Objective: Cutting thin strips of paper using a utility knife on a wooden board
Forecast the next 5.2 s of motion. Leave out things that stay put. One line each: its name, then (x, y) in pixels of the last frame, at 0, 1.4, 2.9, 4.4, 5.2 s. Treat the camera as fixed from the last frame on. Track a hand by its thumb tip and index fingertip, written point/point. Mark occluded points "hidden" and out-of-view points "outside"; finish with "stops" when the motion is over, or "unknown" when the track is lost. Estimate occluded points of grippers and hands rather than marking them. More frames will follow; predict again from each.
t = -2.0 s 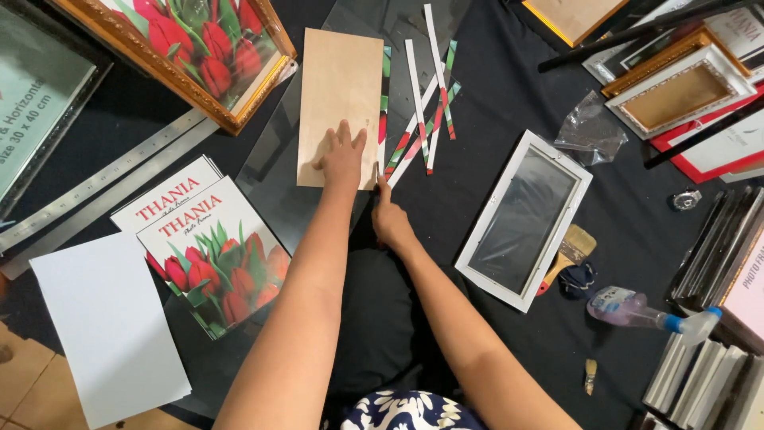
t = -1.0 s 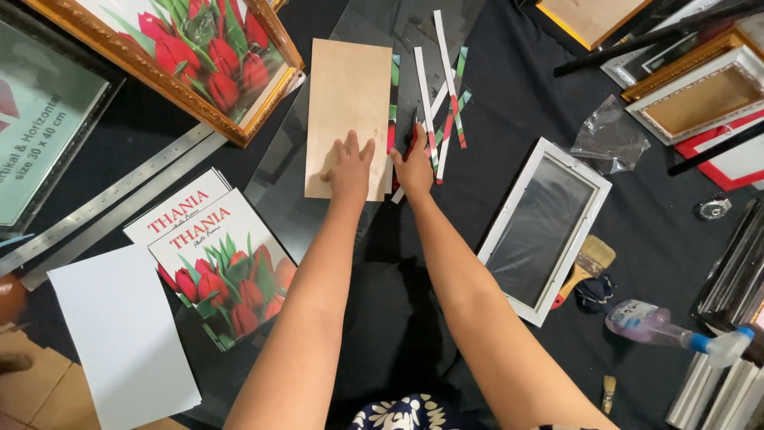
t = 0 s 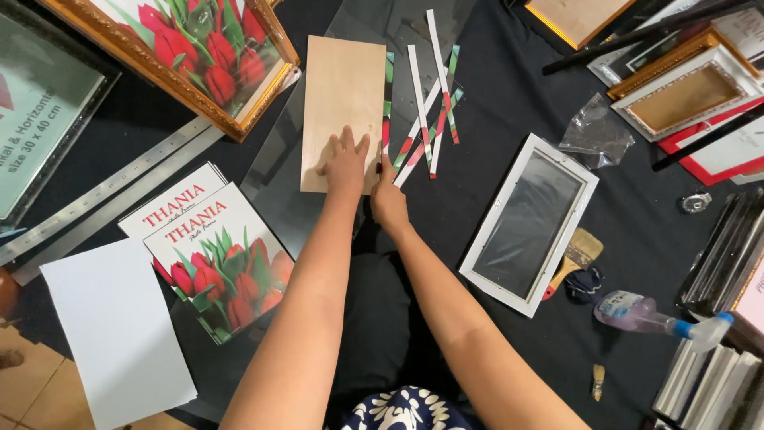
red and black utility knife: (380, 168) (396, 193) (395, 118) (384, 129) (390, 155)
right hand: (380, 187)/(384, 154) (397, 208)/(400, 181) (384, 140)/(402, 106) (387, 150)/(390, 124) (390, 172)/(392, 146)

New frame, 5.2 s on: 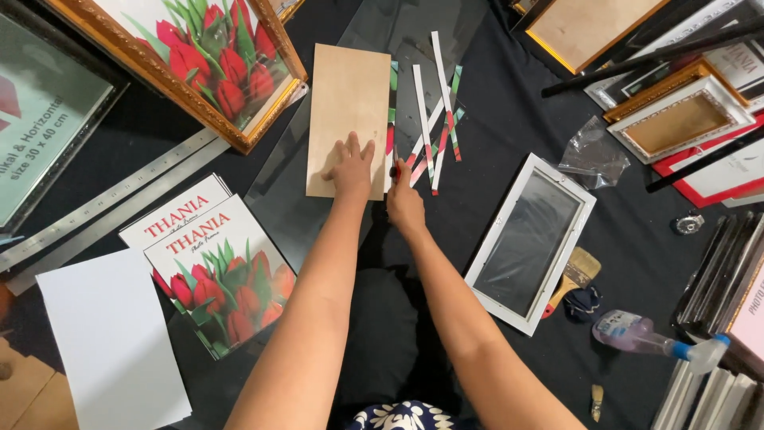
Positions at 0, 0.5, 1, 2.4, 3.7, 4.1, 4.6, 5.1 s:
red and black utility knife: (394, 171) (387, 181) (389, 169) (416, 129) (394, 167) (384, 172) (388, 165) (398, 182)
right hand: (394, 187)/(397, 162) (388, 193)/(388, 170) (392, 185)/(393, 160) (391, 144)/(420, 120) (391, 183)/(397, 156) (385, 193)/(391, 159) (390, 183)/(393, 153) (395, 202)/(399, 172)

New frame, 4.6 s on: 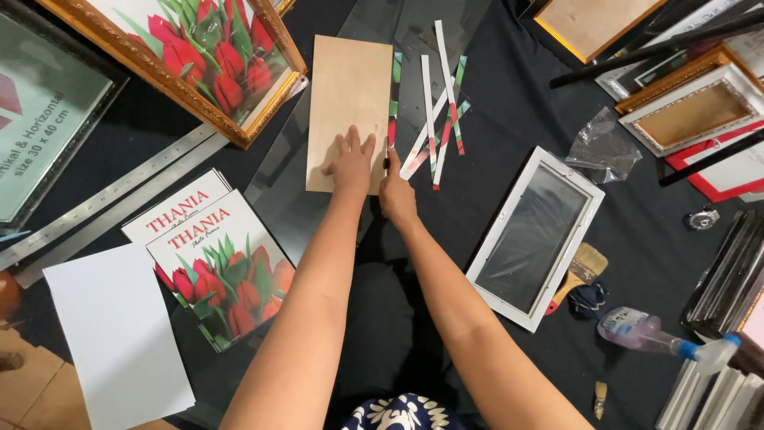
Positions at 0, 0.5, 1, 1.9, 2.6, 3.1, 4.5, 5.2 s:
red and black utility knife: (387, 161) (397, 179) (385, 195) (401, 194) (385, 172) (390, 205) (425, 130) (417, 115)
right hand: (389, 180)/(393, 149) (393, 199)/(398, 168) (388, 216)/(389, 187) (396, 212)/(399, 180) (388, 189)/(391, 163) (391, 227)/(394, 196) (400, 147)/(425, 113) (390, 133)/(422, 107)

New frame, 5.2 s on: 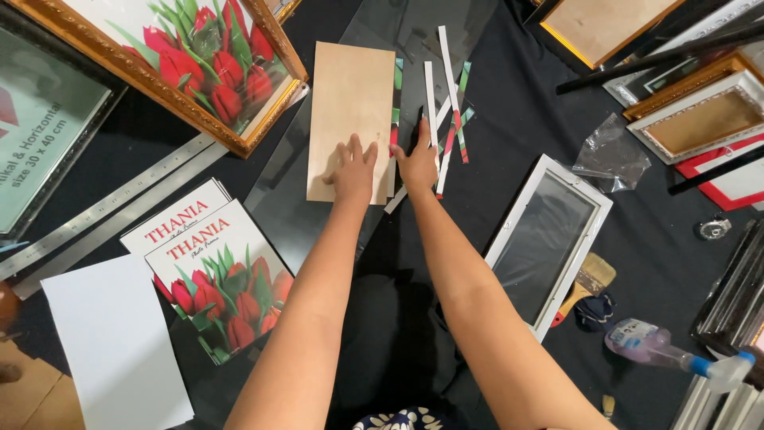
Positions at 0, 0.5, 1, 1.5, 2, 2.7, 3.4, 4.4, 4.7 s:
red and black utility knife: (420, 125) (417, 126) (403, 169) (387, 196) (389, 184) (391, 191) (418, 163) (402, 192) (392, 193)
left hand: (353, 190)/(375, 148) (353, 190)/(375, 148) (354, 188)/(374, 149) (354, 189)/(375, 148) (354, 188)/(375, 149) (354, 189)/(375, 149) (355, 190)/(375, 149) (355, 190)/(376, 151) (355, 196)/(372, 163)
right hand: (392, 143)/(426, 116) (392, 151)/(422, 119) (402, 185)/(406, 158) (387, 217)/(390, 186) (392, 205)/(393, 176) (395, 210)/(397, 180) (406, 180)/(422, 153) (396, 206)/(406, 179) (393, 212)/(396, 181)

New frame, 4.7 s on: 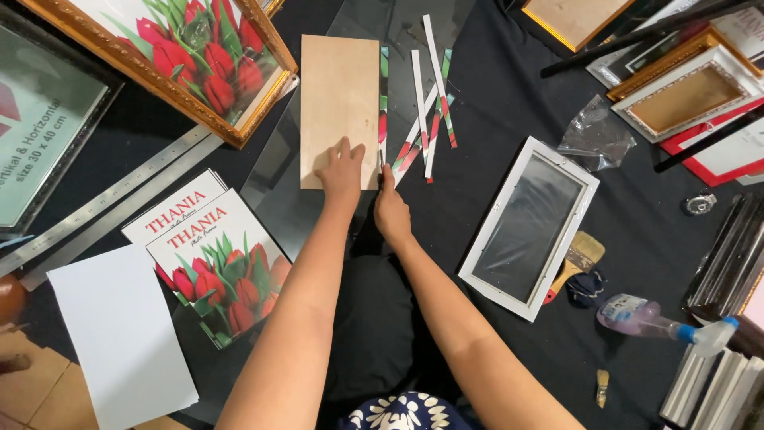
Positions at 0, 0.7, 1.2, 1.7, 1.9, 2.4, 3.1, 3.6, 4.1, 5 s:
red and black utility knife: (381, 176) (383, 204) (380, 195) (379, 186) (382, 208) (380, 200) (382, 208) (378, 190) (380, 187) (395, 137)
thin tulip-print paper strip: (383, 113) (383, 113) (383, 113) (383, 113) (383, 113) (383, 113) (383, 113) (383, 113) (383, 113) (397, 129)
right hand: (383, 193)/(384, 164) (389, 227)/(387, 199) (385, 220)/(384, 190) (384, 208)/(383, 179) (388, 233)/(385, 203) (386, 222)/(385, 193) (388, 232)/(385, 204) (381, 211)/(383, 183) (388, 207)/(387, 179) (384, 155)/(402, 123)

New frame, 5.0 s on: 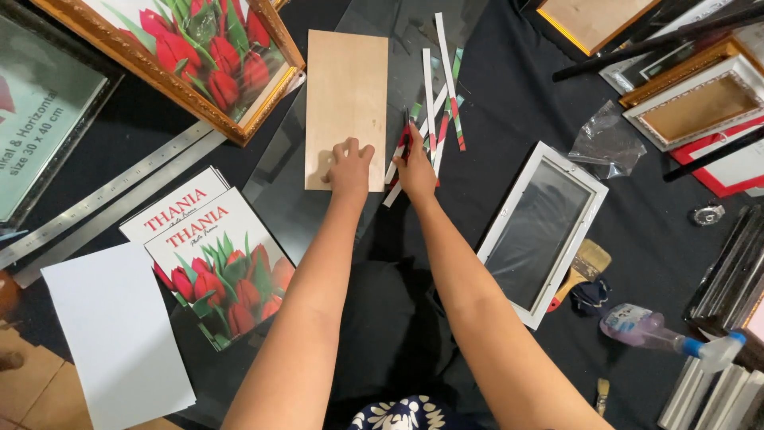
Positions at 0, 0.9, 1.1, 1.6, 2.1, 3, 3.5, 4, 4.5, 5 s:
red and black utility knife: (405, 139) (387, 191) (389, 195) (386, 206) (386, 193) (385, 191) (392, 188) (386, 197) (386, 195) (387, 214)
thin tulip-print paper strip: (406, 129) (411, 123) (401, 114) (390, 114) stops
right hand: (393, 156)/(412, 124) (389, 213)/(391, 183) (392, 215)/(396, 185) (389, 230)/(392, 199) (389, 215)/(392, 186) (389, 213)/(392, 183) (391, 210)/(394, 182) (388, 217)/(389, 189) (390, 216)/(391, 189) (393, 237)/(393, 209)

